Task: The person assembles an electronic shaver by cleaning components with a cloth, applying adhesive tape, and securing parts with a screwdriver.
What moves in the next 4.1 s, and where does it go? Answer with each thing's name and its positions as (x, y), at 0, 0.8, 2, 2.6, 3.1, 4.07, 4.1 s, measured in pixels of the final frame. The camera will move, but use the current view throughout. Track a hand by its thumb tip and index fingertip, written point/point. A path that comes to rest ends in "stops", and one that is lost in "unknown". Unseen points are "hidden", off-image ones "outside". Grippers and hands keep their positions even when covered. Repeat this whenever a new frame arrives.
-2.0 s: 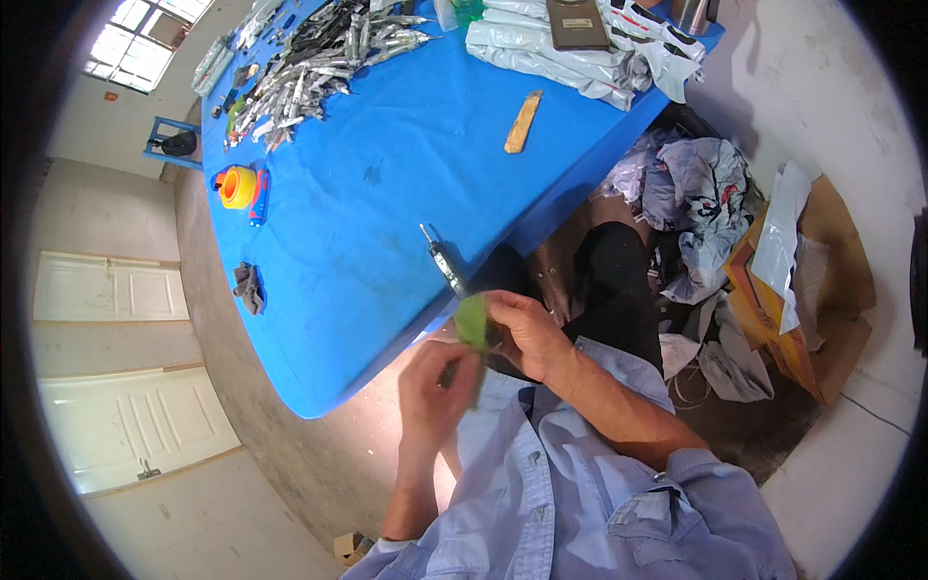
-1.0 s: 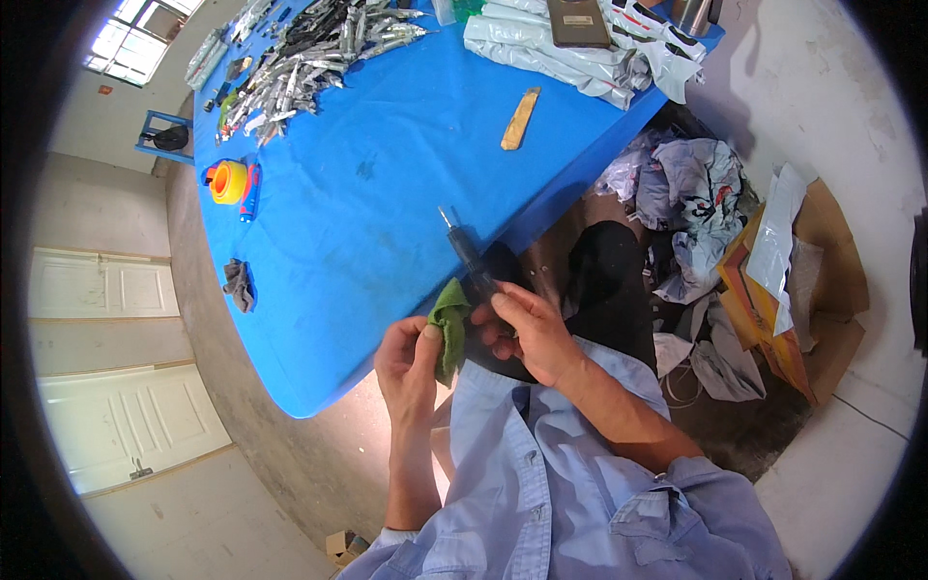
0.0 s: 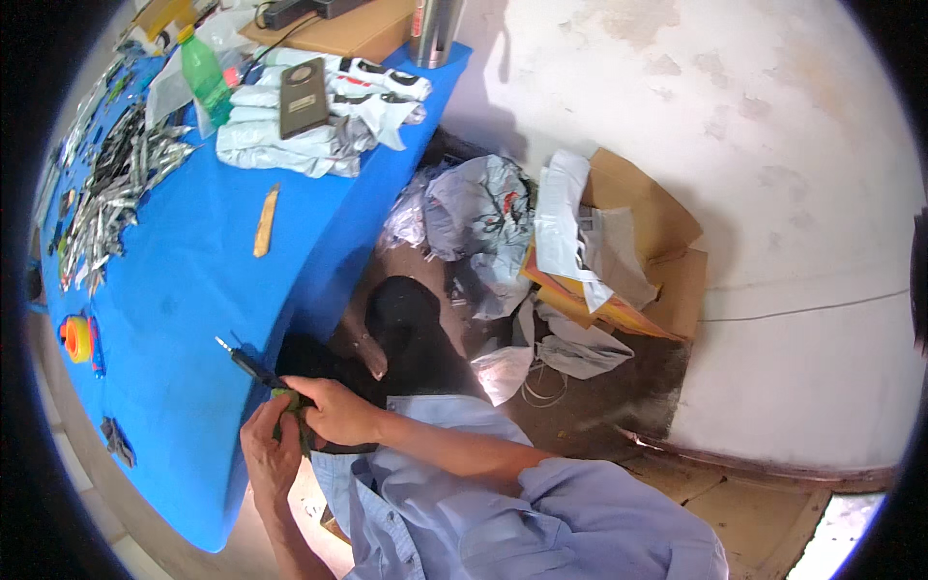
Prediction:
green cloth: (290, 407) (279, 397) (273, 395) (253, 415) (256, 359) (246, 346) (247, 347)
black pen-shaped shaver body with metal tip: (267, 378) (260, 384) (266, 383) (285, 374) (285, 376) (286, 365) (287, 366)
left hand: (285, 415)/(289, 401) (269, 415)/(274, 399) (274, 413)/(279, 395) (252, 425)/(247, 411) (265, 381)/(260, 365) (258, 369)/(252, 353) (259, 371)/(254, 355)
right hand: (308, 412)/(277, 378) (300, 412)/(277, 407) (313, 412)/(282, 390) (318, 406)/(292, 373) (313, 395)/(293, 366) (313, 387)/(302, 372) (313, 387)/(302, 372)

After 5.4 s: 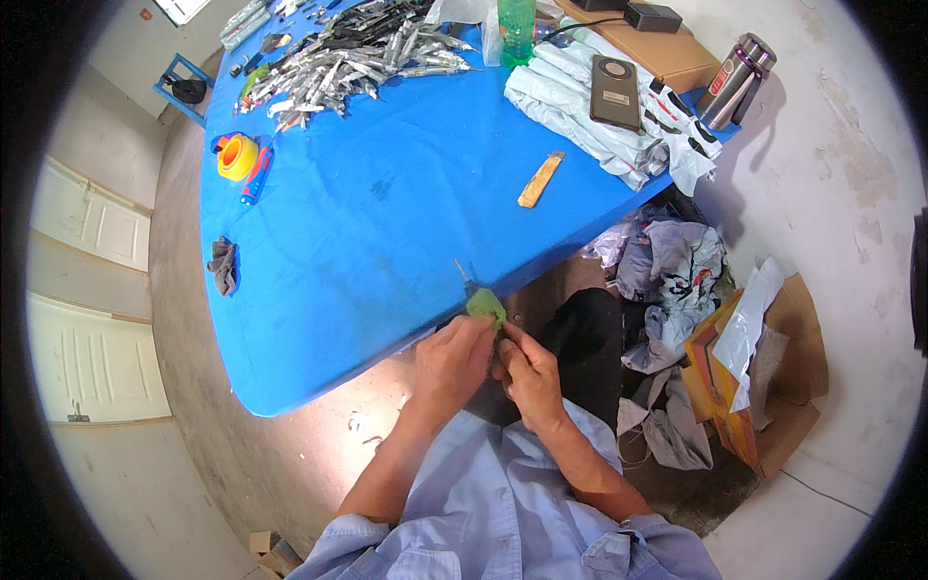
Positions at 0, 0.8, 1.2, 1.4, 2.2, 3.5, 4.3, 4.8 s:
green cloth: (486, 307) (475, 280) (490, 332) (460, 313) (481, 331) (368, 289) (386, 281) (382, 277)
black pen-shaped shaver body with metal tip: (483, 306) (492, 314) (487, 309) (489, 308) (483, 307) (483, 320) (503, 300) (499, 288)
left hand: (488, 331)/(488, 322) (479, 299)/(479, 288) (485, 350)/(482, 343) (453, 324)/(450, 319) (481, 347)/(476, 341) (371, 280)/(364, 263) (394, 279)/(385, 265) (394, 273)/(389, 264)
right hand: (503, 344)/(493, 325) (507, 342)/(497, 326) (510, 340)/(495, 324) (509, 342)/(496, 325) (509, 338)/(502, 317) (492, 351)/(487, 333) (512, 328)/(503, 324) (509, 319)/(501, 307)

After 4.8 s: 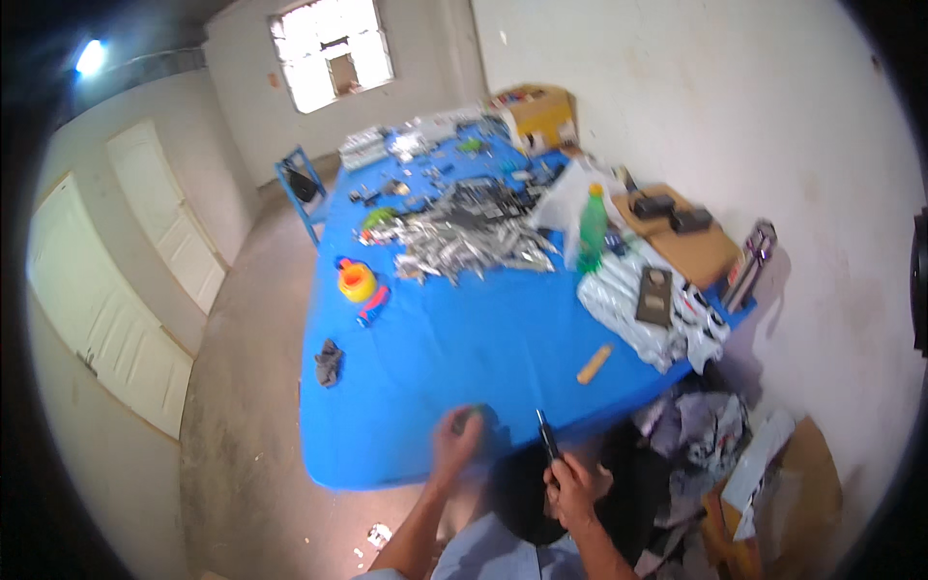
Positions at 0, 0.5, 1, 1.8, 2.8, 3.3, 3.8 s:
green cloth: (467, 419) (524, 425) (527, 429) (518, 432) (481, 406) hidden hidden
black pen-shaped shaver body with metal tip: (551, 442) (544, 453) (544, 449) (536, 450) (545, 457) (601, 464) (585, 463)
left hand: (477, 418)/(473, 412) (529, 427)/(527, 417) (528, 439)/(525, 433) (515, 438)/(515, 433) (492, 397)/(486, 389) (515, 380)/(515, 379) (504, 390)/(504, 385)
right hand: (555, 464)/(549, 456) (549, 468)/(547, 453) (552, 466)/(543, 453) (550, 463)/(539, 452) (553, 476)/(542, 455) (604, 482)/(597, 456) (585, 480)/(582, 459)

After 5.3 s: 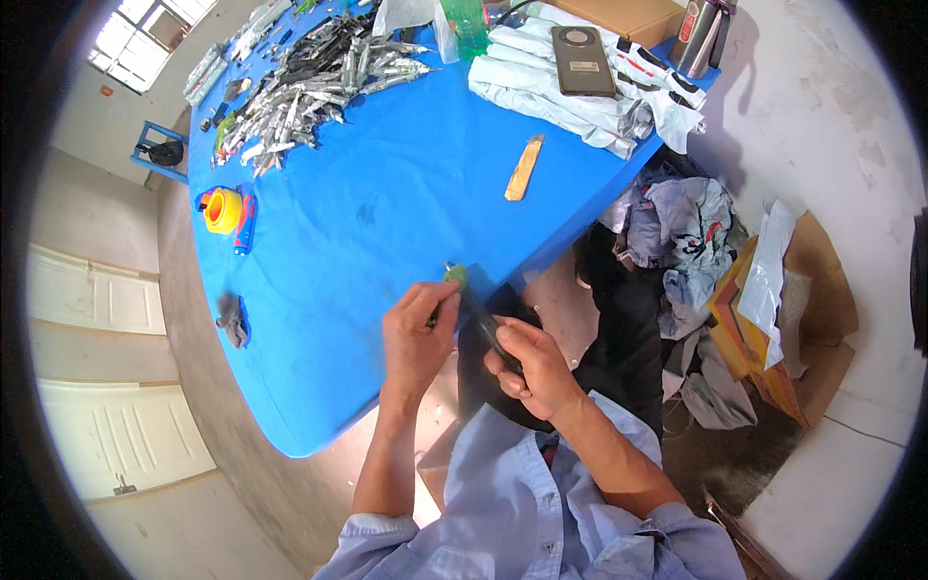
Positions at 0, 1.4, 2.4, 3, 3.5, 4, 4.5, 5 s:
green cloth: (451, 284) (480, 321) (443, 290) (455, 284) (494, 330) (466, 293) (467, 303) (491, 315)
left hand: (452, 296)/(455, 285) (481, 341)/(485, 330) (443, 298)/(442, 289) (455, 300)/(457, 291) (496, 350)/(500, 342) (464, 311)/(466, 302) (468, 317)/(468, 309) (489, 337)/(492, 329)
right hand: (501, 330)/(480, 323) (505, 333)/(481, 320) (505, 333)/(487, 324) (512, 330)/(488, 322) (511, 329)/(488, 323) (502, 340)/(490, 322) (513, 332)/(495, 328) (516, 329)/(499, 328)

